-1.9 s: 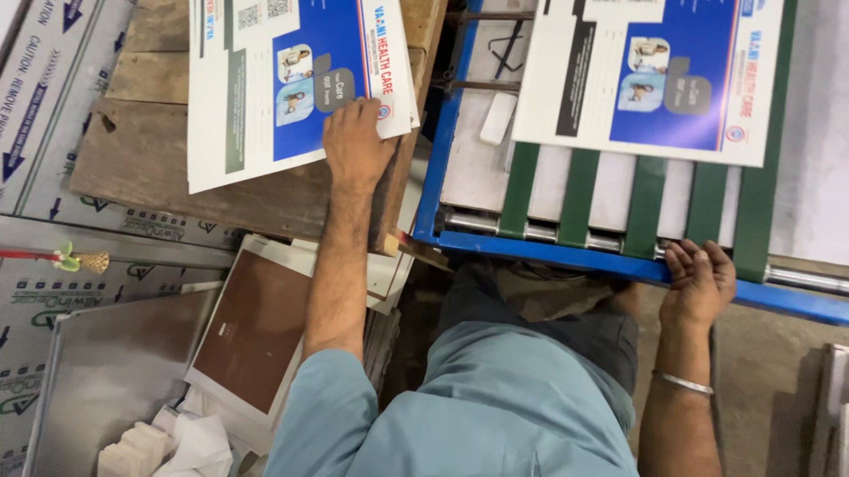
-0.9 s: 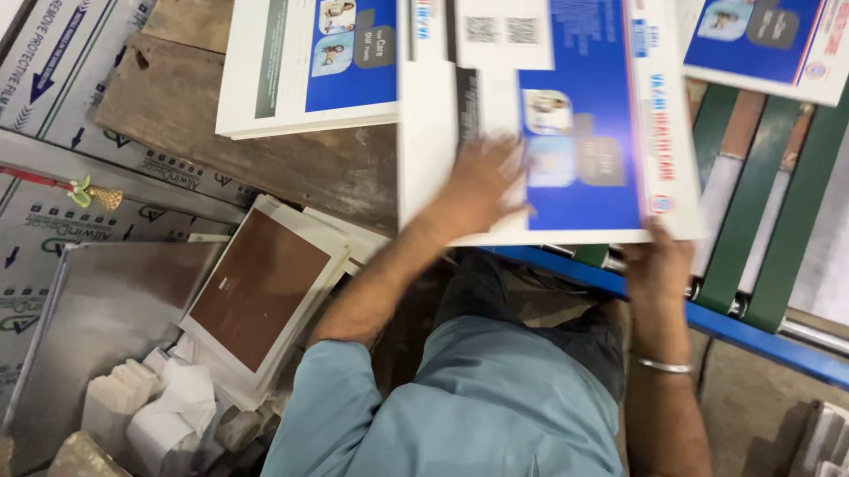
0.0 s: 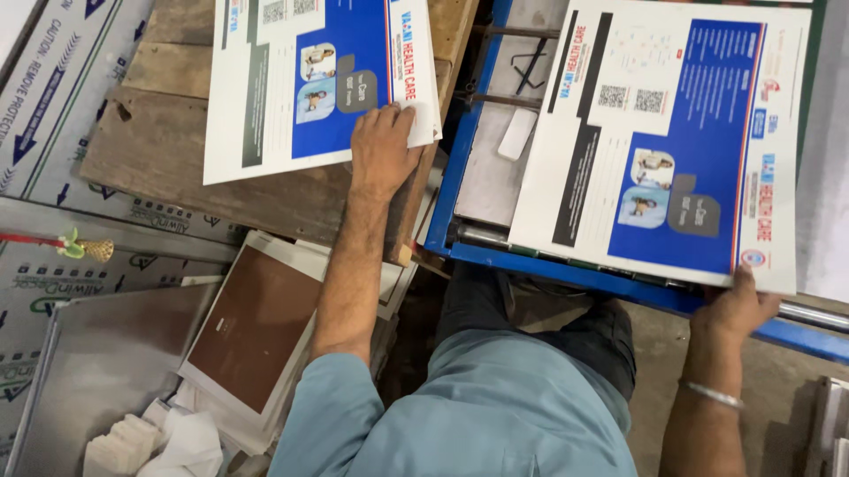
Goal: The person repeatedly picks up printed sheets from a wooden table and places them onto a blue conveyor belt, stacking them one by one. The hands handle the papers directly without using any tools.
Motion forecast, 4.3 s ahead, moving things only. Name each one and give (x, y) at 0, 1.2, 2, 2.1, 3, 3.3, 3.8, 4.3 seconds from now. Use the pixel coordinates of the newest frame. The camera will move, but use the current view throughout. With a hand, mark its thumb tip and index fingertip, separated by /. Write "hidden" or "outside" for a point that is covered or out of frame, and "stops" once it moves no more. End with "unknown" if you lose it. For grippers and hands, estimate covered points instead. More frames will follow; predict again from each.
printed health care sheet: (663, 143) (676, 83) (676, 83) hidden hidden hidden hidden hidden
printed health care sheet: (316, 66) (308, 83) (624, 113) (670, 117) (680, 99) (685, 79) (694, 52) (694, 52)
printed health care sheet: hidden hidden (317, 84) (317, 84) (320, 72) (322, 68) (312, 71) (468, 89)
left hand: (422, 140)/(412, 107) (397, 131)/(394, 99) (436, 155)/(411, 106) (423, 140)/(407, 102) (426, 143)/(408, 125) (424, 145)/(401, 117) (390, 140)/(385, 109) (544, 236)/(543, 176)
right hand: (745, 261)/(761, 250) (654, 250)/(645, 240) (731, 224)/(749, 204) (757, 234)/(782, 226) (762, 216)/(785, 209) (747, 201)/(739, 191) (676, 220)/(666, 212) (591, 198)/(586, 179)

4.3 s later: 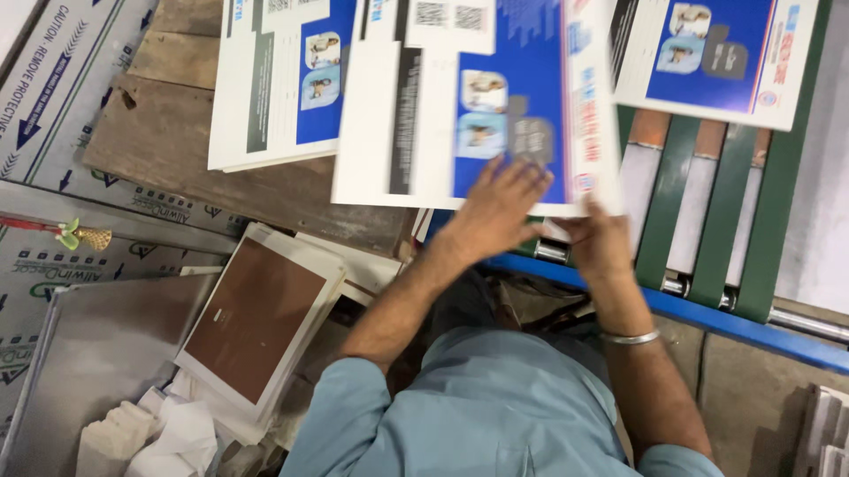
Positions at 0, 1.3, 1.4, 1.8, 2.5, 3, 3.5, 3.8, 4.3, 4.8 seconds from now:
printed health care sheet: (478, 80) (679, 114) (683, 99) (711, 39) (711, 39) (711, 39) (711, 39) (711, 39) hidden hidden
printed health care sheet: (281, 73) (323, 61) (322, 60) (324, 61) (403, 74) (609, 86) (669, 155) (663, 148) (670, 80) (682, 54)
printed health care sheet: hidden hidden hidden hidden (243, 77) (243, 77) (324, 55) (328, 56) (322, 57) (315, 74)
left hand: (545, 234)/(546, 173) (413, 139)/(410, 109) (413, 139)/(409, 110) (414, 139)/(402, 109) (506, 177)/(498, 137) (437, 143)/(412, 97) (424, 136)/(415, 107) (424, 134)/(416, 110) (425, 139)/(414, 113) (406, 146)/(401, 119)
right hand: (593, 197)/(588, 178) (760, 250)/(771, 237) (760, 233)/(770, 228) (721, 232)/(715, 226) (557, 205)/(543, 187) (721, 207)/(742, 188) (753, 287)/(766, 274) (740, 286)/(759, 275) (743, 211)/(760, 198) (692, 227)/(682, 220)

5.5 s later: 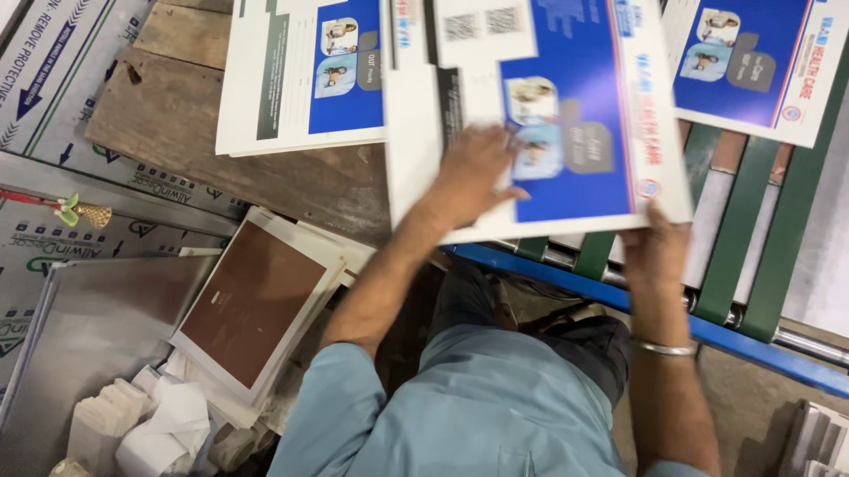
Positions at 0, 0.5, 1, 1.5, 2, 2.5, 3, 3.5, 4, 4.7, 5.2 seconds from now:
printed health care sheet: (531, 93) (711, 144) (688, 171) (700, 114) (715, 76) (715, 76) (715, 76) (715, 76) hidden hidden hidden
printed health care sheet: (305, 66) (345, 62) (352, 53) (345, 56) (346, 56) (457, 83) (659, 104) (683, 175) (701, 127) (708, 78) (708, 78)
printed health care sheet: hidden hidden hidden hidden hidden (277, 64) (277, 64) (349, 52) (355, 49) (349, 49) (432, 82)
left hand: (523, 197)/(520, 138) (434, 132)/(433, 106) (441, 135)/(432, 99) (443, 133)/(432, 103) (428, 143)/(427, 101) (532, 211)/(544, 165) (454, 132)/(435, 85) (450, 129)/(438, 95) (448, 127)/(442, 105) (441, 137)/(436, 105) (517, 181)/(524, 146)
right hand: (653, 203)/(656, 182) (801, 278)/(821, 266) (756, 313)/(768, 301) (756, 248)/(760, 234) (707, 258)/(702, 252) (576, 220)/(563, 201) (755, 226)/(773, 207) (747, 322)/(764, 311) (764, 258)/(780, 249) (698, 265)/(690, 257) (601, 221)/(585, 204)

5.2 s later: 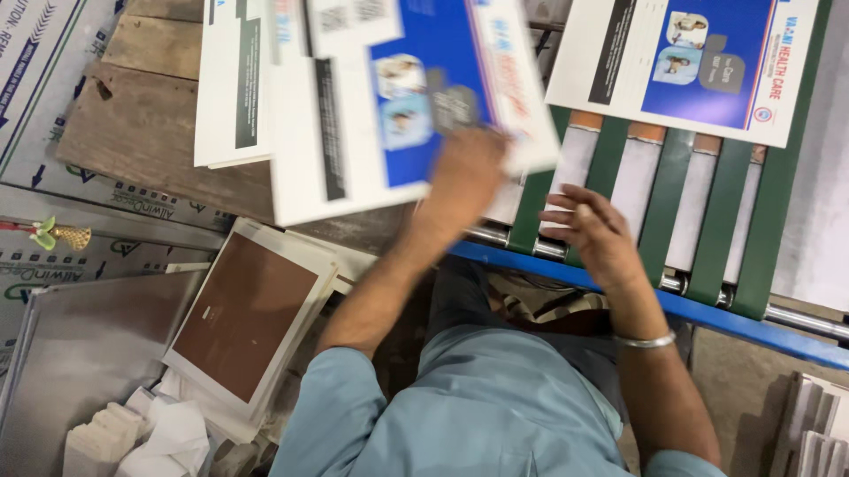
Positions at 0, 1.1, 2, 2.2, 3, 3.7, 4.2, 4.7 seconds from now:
printed health care sheet: (405, 80) (657, 143) (675, 61) (675, 61) (675, 61) hidden hidden hidden
printed health care sheet: (236, 80) (319, 72) (315, 71) (317, 70) (584, 75) (668, 133) (664, 122) (667, 70)
left hand: (499, 173)/(504, 138) (421, 128)/(422, 101) (426, 138)/(419, 106) (405, 129)/(402, 95) (452, 138)/(431, 83) (432, 127)/(414, 92) (423, 121)/(416, 100) (424, 133)/(414, 101)
right hand: (585, 207)/(568, 191) (759, 294)/(765, 277) (751, 224)/(741, 215) (723, 228)/(722, 222) (695, 184)/(716, 154) (739, 260)/(758, 245) (735, 242)/(753, 227) (733, 205)/(717, 198)

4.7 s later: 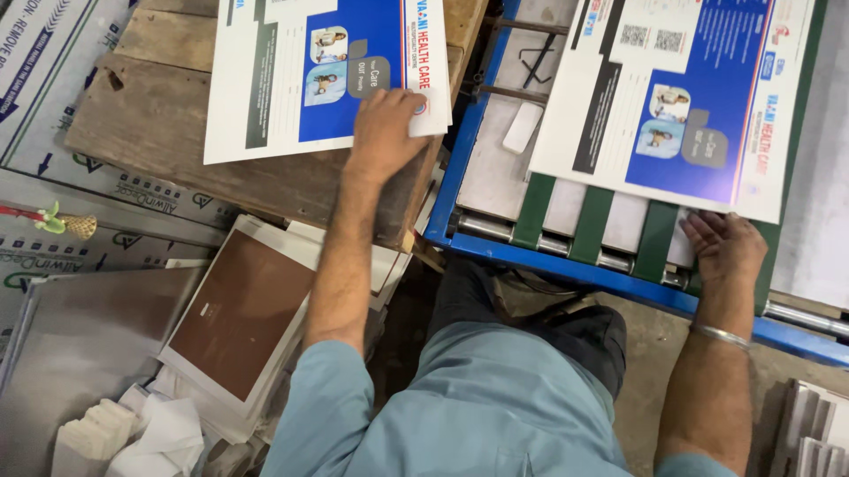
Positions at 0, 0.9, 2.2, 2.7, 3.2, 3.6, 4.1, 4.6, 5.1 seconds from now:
printed health care sheet: (326, 60) (628, 88) (692, 125) (745, 77) (745, 77) (745, 77) hidden hidden hidden
printed health care sheet: hidden (326, 61) (331, 56) (333, 53) (478, 83) (637, 110) (671, 146) (671, 158) (676, 110)
printed health care sheet: hidden hidden hidden hidden (316, 69) (316, 69) (326, 77) (342, 62) (338, 66)
left hand: (431, 136)/(422, 105) (440, 135)/(426, 93) (438, 126)/(412, 92) (412, 124)/(412, 87) (550, 233)/(552, 181) (448, 141)/(436, 102) (435, 129)/(422, 94) (431, 128)/(422, 93) (426, 127)/(422, 94)
right hand: (737, 215)/(721, 207) (726, 208)/(745, 187) (747, 250)/(755, 242) (711, 236)/(702, 230) (579, 199)/(568, 178) (735, 230)/(754, 206) (757, 281)/(783, 271) (740, 285)/(758, 272) (734, 245)/(730, 233)

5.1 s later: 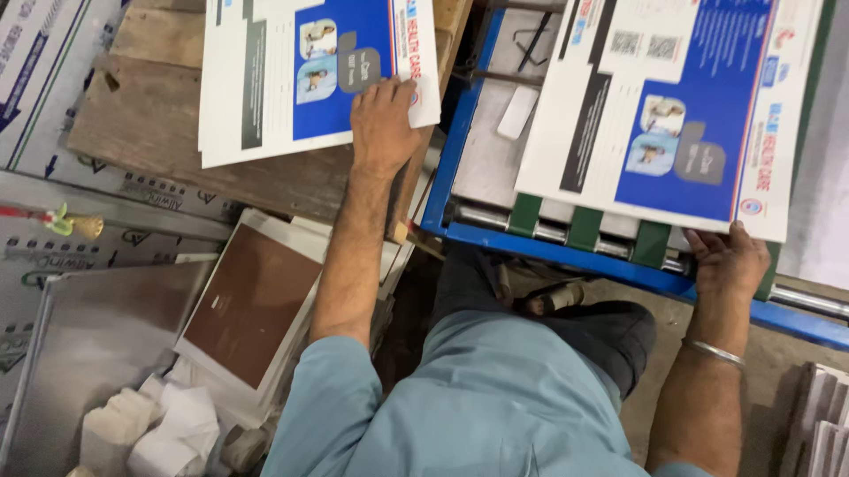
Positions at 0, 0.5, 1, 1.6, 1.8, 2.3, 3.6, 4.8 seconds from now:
printed health care sheet: (670, 90) (661, 69) (661, 69) hidden hidden hidden hidden hidden
printed health care sheet: (318, 60) (269, 91) (507, 97) (681, 133) (669, 152) (662, 135) (724, 20) (724, 20)
printed health care sheet: hidden hidden (289, 88) (289, 88) (317, 68) (318, 62) (453, 65) (660, 158)
printed health care sheet: hidden hidden hidden hidden hidden hidden (259, 51) (314, 64)
left hand: (419, 119)/(413, 85) (401, 73)/(391, 50) (505, 165)/(497, 105) (424, 85)/(412, 83) (426, 105)/(414, 94) (438, 115)/(414, 97) (542, 213)/(543, 166) (412, 123)/(408, 94)
right hand: (738, 227)/(734, 215) (683, 215)/(672, 205) (664, 179)/(675, 153) (791, 266)/(805, 254) (753, 297)/(769, 278) (752, 259)/(767, 249) (573, 194)/(555, 180) (743, 295)/(759, 278)

